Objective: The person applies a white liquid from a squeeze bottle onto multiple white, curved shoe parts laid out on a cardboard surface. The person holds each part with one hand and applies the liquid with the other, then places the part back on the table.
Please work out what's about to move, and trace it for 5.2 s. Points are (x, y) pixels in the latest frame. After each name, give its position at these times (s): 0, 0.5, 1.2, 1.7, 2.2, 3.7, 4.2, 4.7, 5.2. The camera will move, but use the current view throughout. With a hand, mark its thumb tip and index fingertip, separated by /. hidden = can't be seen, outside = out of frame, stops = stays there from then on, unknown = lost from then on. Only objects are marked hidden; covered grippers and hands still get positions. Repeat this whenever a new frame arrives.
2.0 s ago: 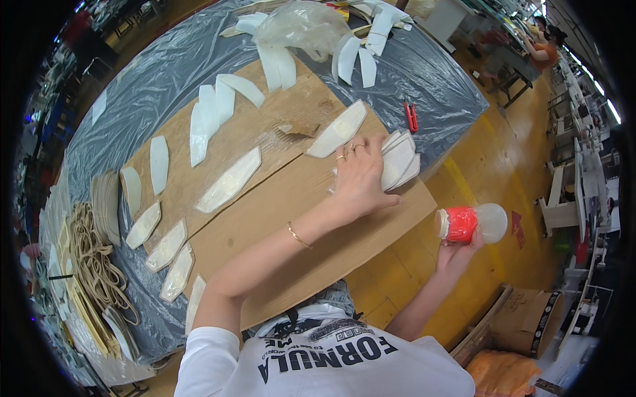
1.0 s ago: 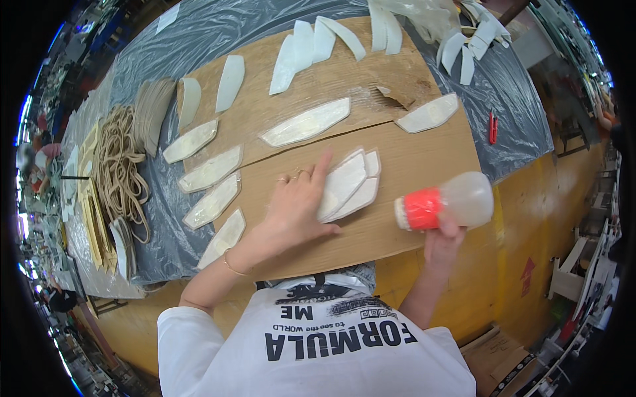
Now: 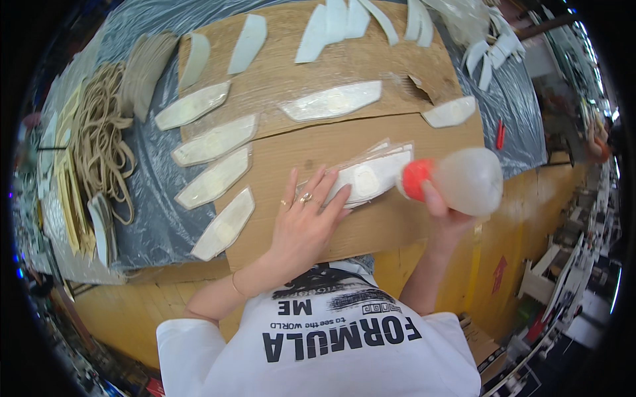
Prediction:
translucent glue bottle with red tape: (452, 182) (445, 171) (397, 177) (435, 133) (439, 175) (470, 194) (468, 186) (443, 169) (417, 173)
white curved shoe part with tan edge: (366, 180) (366, 180) (366, 180) (366, 180) (366, 180) (383, 185) (369, 171) (349, 179) (349, 179)
left hand: (345, 214)/(348, 185) (341, 210)/(345, 193) (344, 210)/(347, 193) (342, 210)/(346, 194) (342, 211)/(346, 194) (381, 206)/(385, 122) (383, 193)/(377, 110) (324, 186)/(312, 159) (313, 197)/(315, 194)
right hand: (417, 188)/(455, 163) (401, 177)/(443, 156) (374, 172)/(414, 144) (400, 145)/(429, 128) (400, 172)/(435, 155) (449, 189)/(483, 175) (456, 187)/(483, 169) (407, 169)/(438, 150) (373, 174)/(407, 154)

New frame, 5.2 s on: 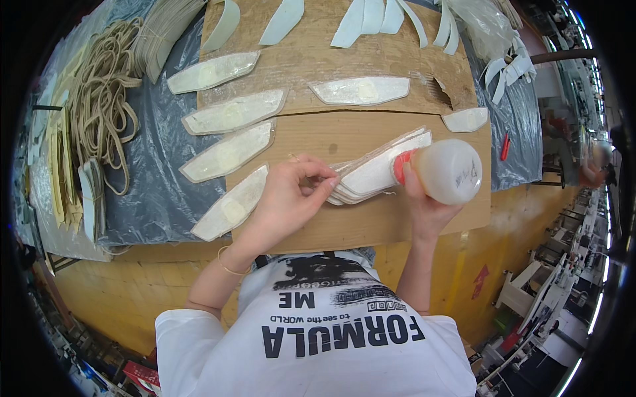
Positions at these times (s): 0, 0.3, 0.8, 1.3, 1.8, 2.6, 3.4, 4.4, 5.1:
translucent glue bottle with red tape: (440, 171) (377, 211) (417, 208) (421, 161) (361, 206) (407, 199) (498, 221) (494, 219) (491, 207)
stack of white curved shoe parts: (379, 172) (379, 172) (379, 172) (379, 172) (379, 172) (379, 172) (379, 172) (379, 172) (392, 168)
white curved shoe part with tan edge: (384, 169) (384, 169) (384, 169) (384, 169) (384, 169) (384, 169) (495, 154) (483, 161) (486, 160)
white curved shoe part with tan edge: hidden hidden hidden hidden hidden hidden (452, 181) (452, 181) (413, 168)
left hand: (334, 182)/(335, 179) (331, 181)/(332, 181) (333, 184)/(335, 183) (333, 186)/(337, 186) (333, 186)/(338, 184) (330, 184)/(332, 186) (490, 127)/(481, 136) (457, 160)/(458, 147) (379, 198)/(415, 128)
right hand: (399, 166)/(433, 152) (359, 203)/(397, 182) (383, 197)/(421, 166) (379, 171)/(422, 141) (349, 204)/(382, 166) (373, 197)/(407, 162) (504, 224)/(500, 211) (496, 216)/(500, 210) (495, 208)/(492, 195)

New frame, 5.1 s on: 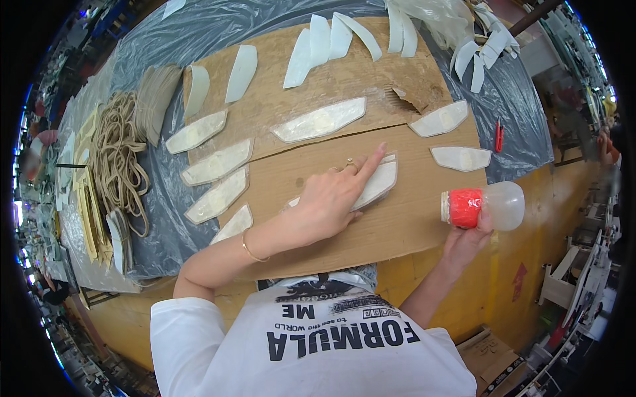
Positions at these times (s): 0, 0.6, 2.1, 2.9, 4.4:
translucent glue bottle with red tape: (485, 207) (410, 192) (441, 156) (311, 223) (410, 169)
white curved shoe part with tan edge: (356, 189) (334, 195) stops
left hand: (356, 219)/(374, 145) (289, 210)/(289, 197) (299, 202)/(298, 200) (301, 216)/(302, 206) (299, 214)/(299, 215)
right hand: (487, 208)/(486, 193) (373, 211)/(408, 172) (420, 152)/(441, 144) (306, 221)/(314, 186) (375, 177)/(409, 154)

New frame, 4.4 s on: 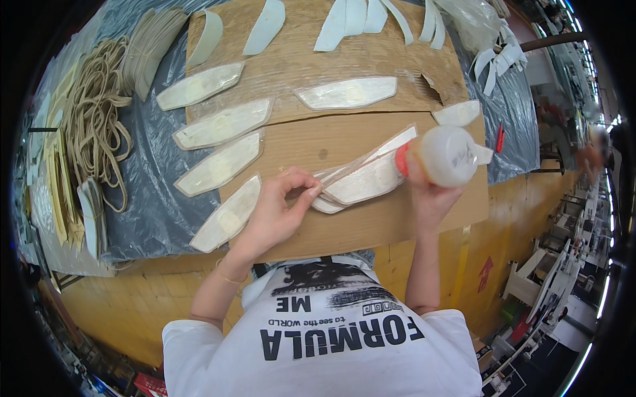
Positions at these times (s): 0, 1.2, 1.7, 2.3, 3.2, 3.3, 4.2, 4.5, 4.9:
translucent glue bottle with red tape: (440, 157) (450, 130) (387, 226) (453, 171) (505, 248) (503, 239) (474, 206) (429, 220) (405, 231)
white curved shoe part with tan edge: (368, 181) (368, 181) (368, 181) (376, 172) (467, 185) stops
white curved shoe part with tan edge: hidden hidden hidden hidden (364, 158) (364, 158) (383, 180) (377, 182) (373, 185)
left hand: (317, 190)/(316, 191) (312, 192)/(313, 192) (309, 192)/(312, 190) (305, 187)/(305, 187) (443, 187)/(453, 163) (432, 191)/(453, 153) (376, 208)/(393, 148) (358, 205)/(360, 156) (353, 210)/(359, 160)
right hand: (406, 159)/(438, 142) (424, 131)/(444, 123) (367, 210)/(375, 188) (431, 166)/(450, 158) (510, 245)/(505, 237) (507, 236)/(502, 228) (468, 205)/(483, 195) (384, 222)/(420, 194) (362, 225)/(405, 198)

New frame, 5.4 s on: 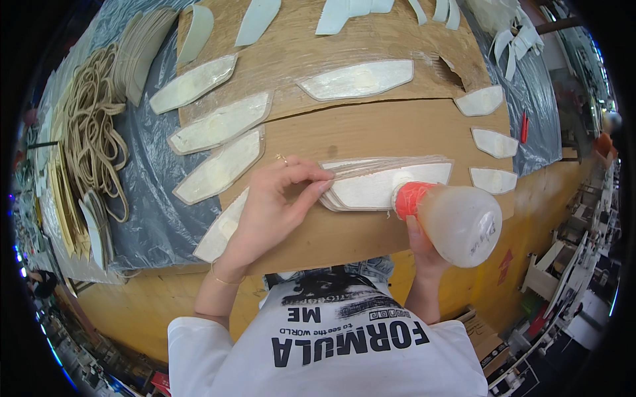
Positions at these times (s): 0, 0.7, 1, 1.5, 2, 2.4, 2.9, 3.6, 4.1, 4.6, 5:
translucent glue bottle with red tape: (452, 220) (338, 229) (391, 238) (319, 242) (394, 237) (459, 211) (466, 202) (506, 173) (338, 200) (347, 179) (332, 194)
left hand: (321, 185)/(325, 177) (325, 181)/(328, 178) (324, 180)/(326, 177) (324, 180)/(325, 178) (320, 182)/(320, 178) (315, 182)/(318, 179) (314, 184)/(317, 181) (317, 185)/(319, 182) (326, 200)/(332, 178) (358, 210)/(345, 168) (354, 207)/(343, 177)
right hand: (389, 218)/(431, 189) (334, 217)/(356, 187) (367, 223)/(386, 197) (326, 233)/(330, 203) (376, 226)/(400, 197) (413, 199)/(444, 185) (425, 199)/(451, 183) (479, 160)/(505, 157) (323, 213)/(340, 155) (325, 207)/(352, 146) (330, 205)/(354, 151)

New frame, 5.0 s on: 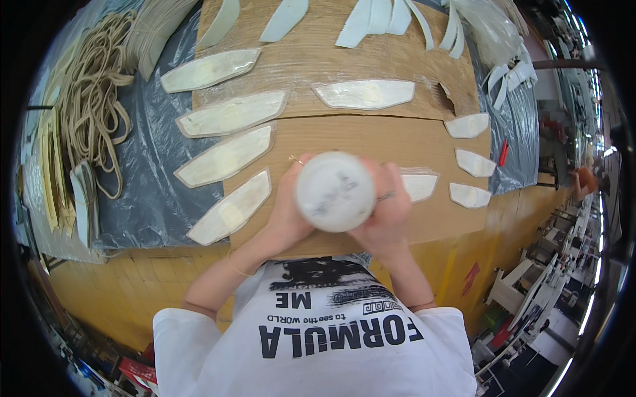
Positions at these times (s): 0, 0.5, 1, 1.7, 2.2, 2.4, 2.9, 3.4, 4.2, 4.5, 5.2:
translucent glue bottle with red tape: (335, 192) (462, 177) (467, 175) (478, 175) (470, 169) (474, 188) (444, 239) (395, 264) (386, 257) (384, 254) (382, 252)
white curved shoe part with tan edge: (412, 187) (412, 187) (412, 191) (419, 190) (412, 189) (405, 187) (400, 186) (399, 185) (399, 185) (398, 182) (420, 92)
left hand: (347, 205)/(341, 178) (342, 209)/(334, 179) (363, 226)/(371, 146) (377, 213)/(387, 139) (379, 214)/(385, 149) (382, 212)/(375, 142) (384, 211)/(382, 147) (383, 210)/(394, 151) (385, 204)/(392, 155) (390, 199)/(395, 169) (383, 109)/(391, 105)
right hand: (330, 202)/(360, 157) (435, 173)/(455, 165) (429, 183)/(461, 159) (458, 168)/(469, 163) (456, 162)/(464, 162) (464, 181)/(468, 176) (424, 260)/(441, 214) (397, 269)/(406, 240) (398, 266)/(404, 235) (397, 264)/(404, 234) (391, 265)/(396, 230)

